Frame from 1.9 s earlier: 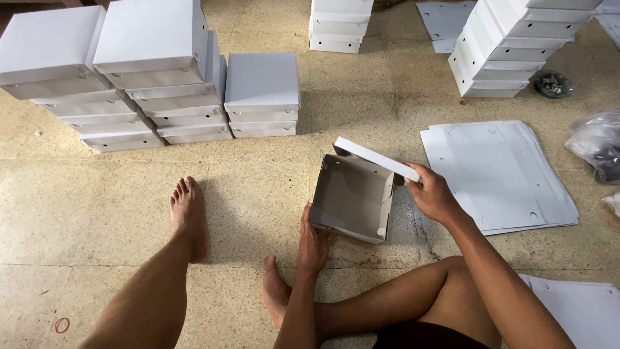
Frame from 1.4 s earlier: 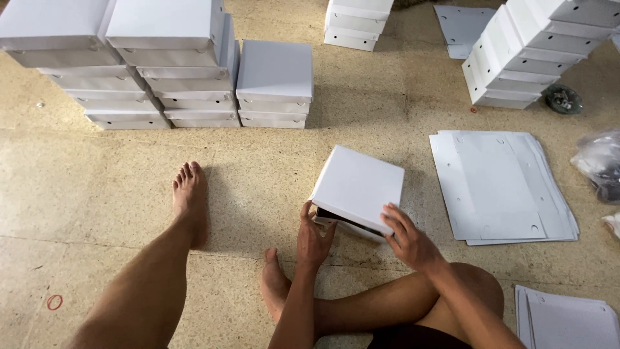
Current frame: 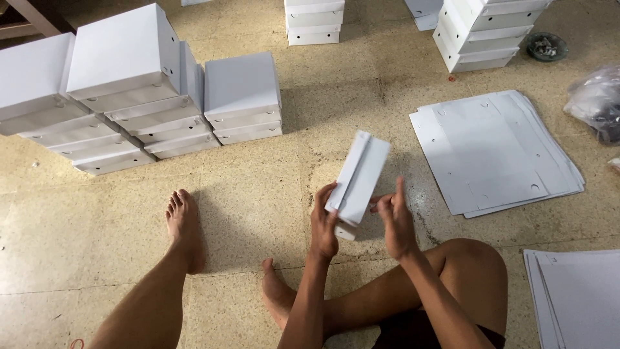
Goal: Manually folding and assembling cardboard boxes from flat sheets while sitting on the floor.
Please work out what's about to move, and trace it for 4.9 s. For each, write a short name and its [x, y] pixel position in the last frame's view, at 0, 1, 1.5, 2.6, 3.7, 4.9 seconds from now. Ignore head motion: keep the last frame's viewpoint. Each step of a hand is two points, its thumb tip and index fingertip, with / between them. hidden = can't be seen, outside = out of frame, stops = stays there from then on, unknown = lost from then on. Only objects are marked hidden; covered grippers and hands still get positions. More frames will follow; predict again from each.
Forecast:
white cardboard box lid: [347, 173] [343, 186] [342, 182] [340, 205] [390, 157] [219, 65]
folded cardboard box base: [364, 184] [365, 186] [365, 193] [362, 208] [389, 171] [226, 96]
left hand: [339, 207]/[342, 185] [346, 191]/[350, 160] [341, 197]/[348, 172] [332, 186]/[341, 165] [170, 199]/[160, 190] [355, 246]/[354, 216]
right hand: [377, 198]/[399, 176] [381, 193]/[372, 168] [371, 205]/[363, 189] [372, 221]/[377, 182] [438, 187]/[436, 177] [417, 171]/[449, 148]

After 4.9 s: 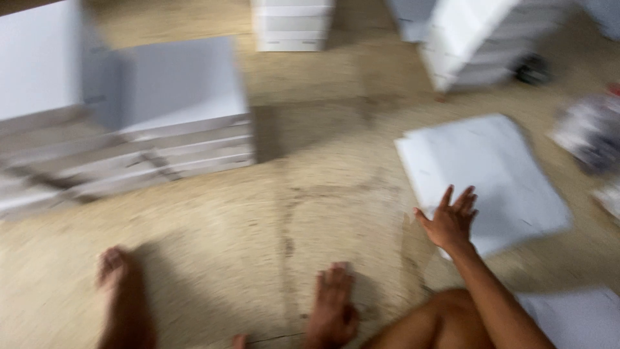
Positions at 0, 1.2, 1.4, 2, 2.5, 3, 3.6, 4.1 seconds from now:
die-cut cardboard box sheet: [484, 182] [538, 166] [440, 176] [321, 246] [323, 241] [320, 239] [323, 227] [323, 220]
left hand: [352, 310]/[352, 275] [352, 303]/[340, 270] [339, 285]/[293, 262] [273, 333]/[283, 283] [277, 329]/[287, 296] [282, 326]/[293, 299] [291, 305]/[297, 300] [275, 283]/[278, 285]
right hand: [413, 211]/[447, 187] [549, 237]/[536, 236] [527, 251]/[506, 256] [392, 249]/[391, 252] [394, 249]/[392, 247] stops

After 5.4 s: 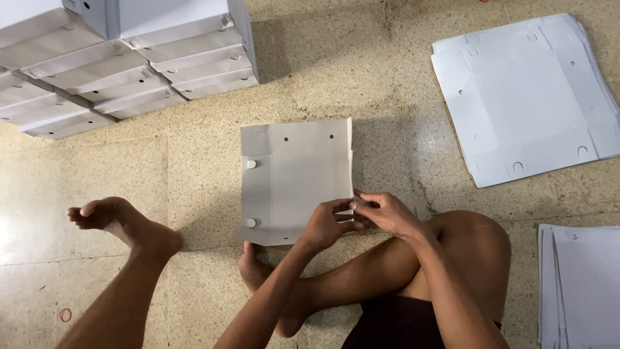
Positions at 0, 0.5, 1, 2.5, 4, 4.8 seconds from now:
die-cut cardboard box sheet: [298, 179] [296, 180] [300, 179] [308, 187] [307, 205] [308, 206]
left hand: [364, 229]/[353, 203] [352, 230]/[346, 207] [347, 224]/[346, 215] [364, 172]/[351, 162] [357, 180]/[363, 175] [359, 177]/[361, 173]
right hand: [350, 208]/[360, 198] [351, 218]/[352, 200] [353, 214]/[358, 204] [361, 177]/[368, 168] [375, 177]/[371, 180] [366, 175]/[369, 180]

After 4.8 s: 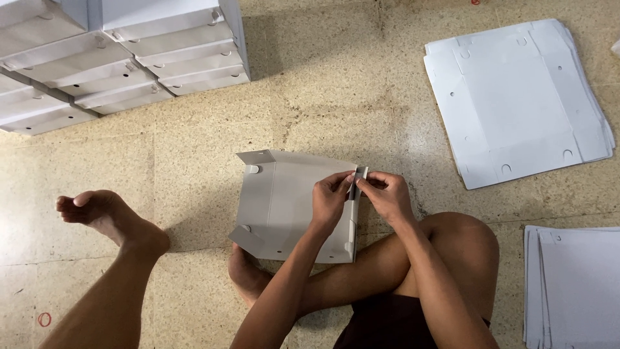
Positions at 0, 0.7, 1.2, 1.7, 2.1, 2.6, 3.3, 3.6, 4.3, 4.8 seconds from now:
die-cut cardboard box sheet: [298, 207] [293, 207] [292, 209] [289, 207] [306, 193] [316, 179] [307, 194] [306, 194] [303, 195] [295, 191]
left hand: [350, 178]/[352, 174] [346, 180]/[349, 171] [345, 179]/[351, 172] [353, 181]/[355, 180] [353, 240]/[358, 237] [338, 193]/[331, 172] [348, 226]/[343, 216] [357, 229]/[341, 213] [355, 233]/[341, 211] [354, 220]/[338, 188]
right hand: [357, 176]/[360, 180] [363, 183]/[365, 170] [358, 183]/[362, 169] [356, 187]/[359, 170] [373, 166]/[387, 153] [371, 179]/[378, 164] [367, 179]/[384, 143] [365, 183]/[371, 148] [363, 180]/[352, 169] [345, 192]/[346, 187]

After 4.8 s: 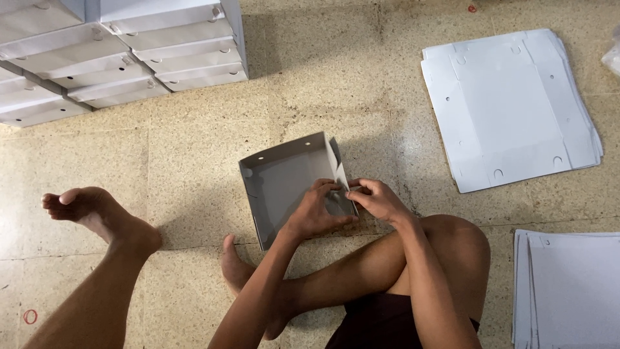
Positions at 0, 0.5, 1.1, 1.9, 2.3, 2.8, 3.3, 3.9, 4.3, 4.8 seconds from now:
die-cut cardboard box sheet: [295, 190] [285, 172] [286, 175] [289, 176] [291, 176] [297, 199] [290, 209] [294, 205] [296, 205] [301, 208]
left hand: [355, 220]/[339, 188] [333, 188]/[331, 194] [330, 200]/[330, 197] [334, 198]/[336, 196] [336, 197]/[339, 194] [335, 236]/[337, 229] [333, 172]/[332, 174] [339, 185]/[345, 175] [337, 184]/[347, 180] [344, 187]/[349, 185]
right hand: [345, 192]/[346, 187] [349, 191]/[345, 185] [340, 203]/[342, 191] [341, 201]/[345, 191] [345, 195]/[346, 191] [345, 188]/[345, 183] [343, 190]/[341, 184] [359, 187]/[360, 183] [355, 183]/[357, 174] [352, 183]/[359, 175]

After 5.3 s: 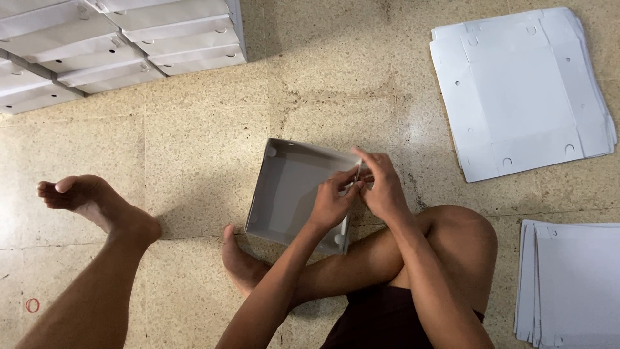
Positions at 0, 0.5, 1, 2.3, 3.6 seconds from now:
die-cut cardboard box sheet: [302, 197] [311, 132] [317, 132] [251, 165] [332, 146]
left hand: [359, 182]/[358, 167] [336, 183]/[341, 177] [300, 184]/[298, 182] [300, 180]/[299, 168] [525, 312]/[545, 277]
right hand: [361, 179]/[356, 148] [354, 182]/[351, 178] [357, 174]/[357, 174] [394, 171]/[396, 155] [542, 301]/[567, 286]

